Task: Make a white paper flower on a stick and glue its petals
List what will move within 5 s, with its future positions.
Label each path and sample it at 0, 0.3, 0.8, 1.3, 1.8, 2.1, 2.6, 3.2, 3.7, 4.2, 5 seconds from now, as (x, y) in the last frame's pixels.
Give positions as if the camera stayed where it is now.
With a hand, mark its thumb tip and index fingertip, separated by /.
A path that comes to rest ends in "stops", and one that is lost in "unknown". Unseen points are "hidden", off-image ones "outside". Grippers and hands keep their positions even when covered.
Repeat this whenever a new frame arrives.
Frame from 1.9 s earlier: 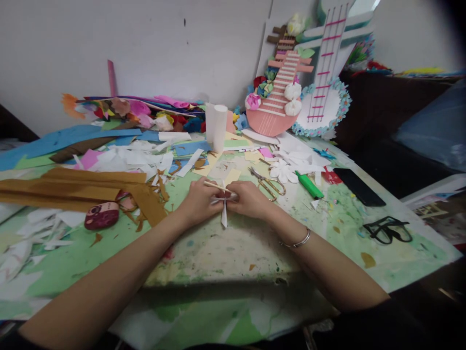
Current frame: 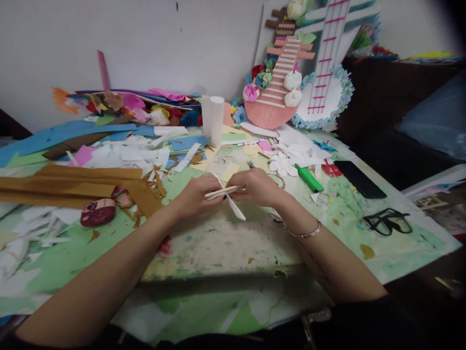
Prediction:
white paper flower: (226, 195) (221, 198) (221, 201) (220, 202) (221, 204) (224, 203) (222, 200) (218, 200) (211, 202) (214, 204) (222, 204)
thin wooden stick: (227, 190) (243, 160) (233, 185) (236, 175) (256, 159) (237, 159) (227, 173) (215, 184) (220, 179) (234, 168) (238, 173)
left hand: (224, 195)/(226, 199) (219, 196)/(211, 204) (211, 182)/(214, 184) (224, 187)/(223, 183) (218, 189)/(222, 179) (217, 184)/(221, 175) (217, 181)/(221, 177) (213, 182)/(214, 185) (214, 183)/(216, 177) (218, 184)/(219, 177) (222, 189)/(222, 179)
right hand: (232, 194)/(230, 194) (242, 171)/(242, 171) (236, 190)/(237, 196) (245, 178)/(235, 181) (258, 151)/(249, 154) (239, 170)/(239, 168) (222, 194)/(224, 201) (225, 201)/(226, 204) (222, 196)/(218, 194) (227, 188)/(225, 192) (230, 187)/(228, 189)

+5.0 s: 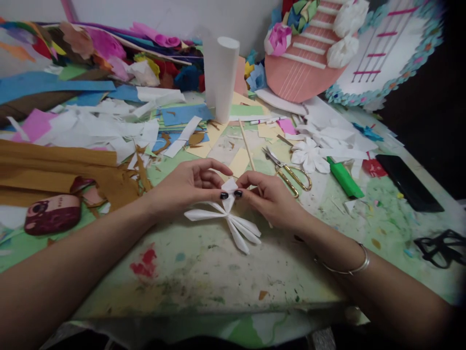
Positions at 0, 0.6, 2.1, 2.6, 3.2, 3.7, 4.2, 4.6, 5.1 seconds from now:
white paper flower: (227, 215) (221, 213) (218, 210) (221, 211) (228, 213) (233, 205) (228, 209) (231, 210) (233, 211)
thin wooden stick: (253, 170) (240, 181) (238, 176) (233, 186) (235, 190) (236, 176) (234, 180) (238, 183) (240, 188)
left hand: (228, 195)/(229, 176) (223, 194)/(227, 176) (224, 180)/(219, 181) (230, 186)/(225, 180) (235, 192)/(233, 187) (239, 194)/(234, 171) (236, 188)/(230, 180) (236, 186)/(234, 183) (238, 192)/(239, 189)
right hand: (241, 191)/(237, 193) (269, 186)/(240, 179) (257, 180)/(241, 176) (247, 187)/(242, 185) (245, 192)/(235, 187) (251, 181)/(238, 175) (245, 184)/(235, 180) (246, 188)/(239, 188) (246, 191)/(243, 195)

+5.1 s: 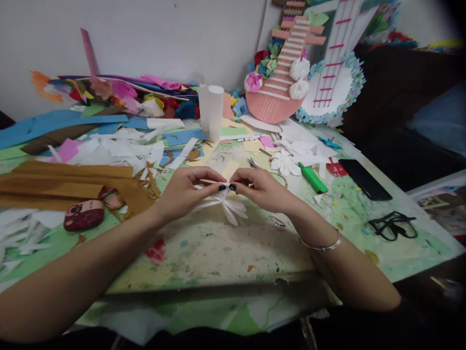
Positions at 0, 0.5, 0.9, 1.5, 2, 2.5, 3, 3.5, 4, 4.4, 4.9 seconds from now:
white paper flower: (224, 200) (224, 200) (224, 200) (225, 197) (225, 194) (223, 181) (216, 180) (216, 181) (218, 181) (211, 188) (206, 198)
thin wooden stick: (228, 184) (227, 184) (227, 187) (227, 186) (225, 188) (222, 180) (217, 178) (217, 177) (218, 176) (212, 191) (205, 200)
left hand: (226, 185)/(227, 184) (227, 188)/(226, 185) (227, 189)/(225, 187) (228, 189)/(225, 187) (225, 190)/(222, 188) (215, 185)/(223, 168) (222, 180)/(217, 175) (220, 180)/(220, 175) (217, 183)/(219, 173) (205, 169)/(218, 174) (211, 189)/(209, 189)
right hand: (232, 185)/(231, 190) (235, 188)/(229, 191) (234, 190)/(231, 192) (236, 188)/(225, 192) (236, 188)/(224, 190) (238, 179)/(224, 175) (230, 184)/(218, 175) (232, 184)/(218, 175) (235, 183)/(217, 176) (233, 192)/(211, 190) (230, 197)/(210, 198)

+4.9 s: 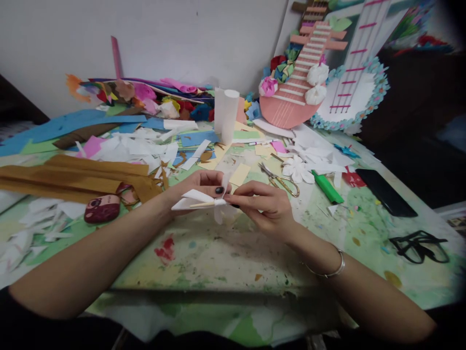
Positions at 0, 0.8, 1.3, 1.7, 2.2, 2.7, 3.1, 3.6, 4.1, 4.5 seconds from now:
white paper flower: (218, 201) (232, 180) (232, 183) (231, 184) (230, 184) (233, 184) (234, 184) (232, 181) (229, 183) (226, 185)
thin wooden stick: (217, 204) (235, 177) (235, 180) (235, 182) (233, 181) (235, 182) (235, 182) (233, 181) (232, 182) (229, 186)
left hand: (223, 193)/(221, 193) (223, 192)/(231, 170) (230, 187)/(230, 175) (234, 190)/(229, 180) (234, 189)/(229, 179) (234, 189)/(234, 181) (234, 188)/(233, 176) (231, 185)/(229, 175) (230, 190)/(226, 178) (231, 193)/(226, 180)
right hand: (242, 203)/(223, 202) (249, 187)/(239, 177) (247, 188)/(239, 176) (244, 190)/(237, 180) (242, 188)/(235, 180) (245, 189)/(239, 185) (246, 186)/(240, 187) (247, 188)/(236, 184) (246, 192)/(234, 186) (245, 199)/(232, 184)

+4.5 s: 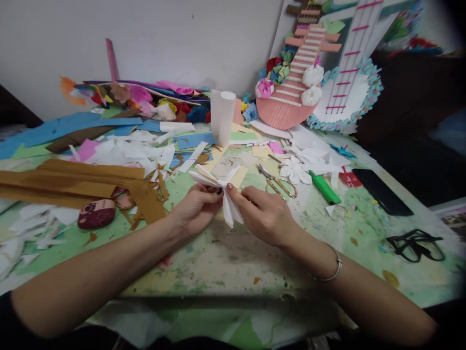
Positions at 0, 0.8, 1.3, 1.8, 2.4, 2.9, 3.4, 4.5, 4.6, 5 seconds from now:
white paper flower: (224, 188) (221, 185) (210, 170) (237, 202) (242, 210) (228, 220) stops
thin wooden stick: (226, 189) (226, 187) (244, 196) (262, 177) (262, 178) (244, 185) (241, 188) (233, 192) stops
left hand: (229, 195)/(223, 183) (224, 191)/(221, 181) (214, 174)/(208, 167) (236, 206)/(233, 192) (238, 211)/(234, 204) (232, 195)/(234, 192) (238, 199)/(236, 197) (235, 189)/(230, 196) stops
right hand: (242, 202)/(229, 187) (240, 199)/(225, 182) (259, 197)/(248, 189) (250, 183)/(250, 185) (250, 194)/(253, 191) (232, 206)/(236, 200) (248, 191)/(233, 188) (241, 192)/(237, 195) stops

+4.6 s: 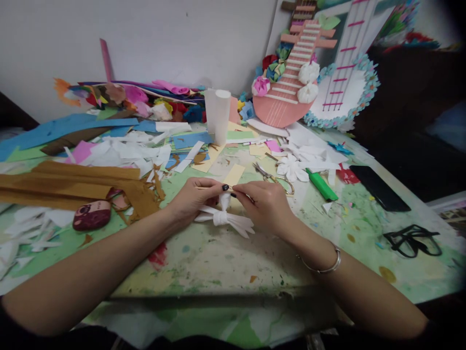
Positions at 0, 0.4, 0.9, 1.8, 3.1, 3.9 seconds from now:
white paper flower: (221, 217) (221, 217) (224, 216) (226, 213) (229, 211) (231, 206)

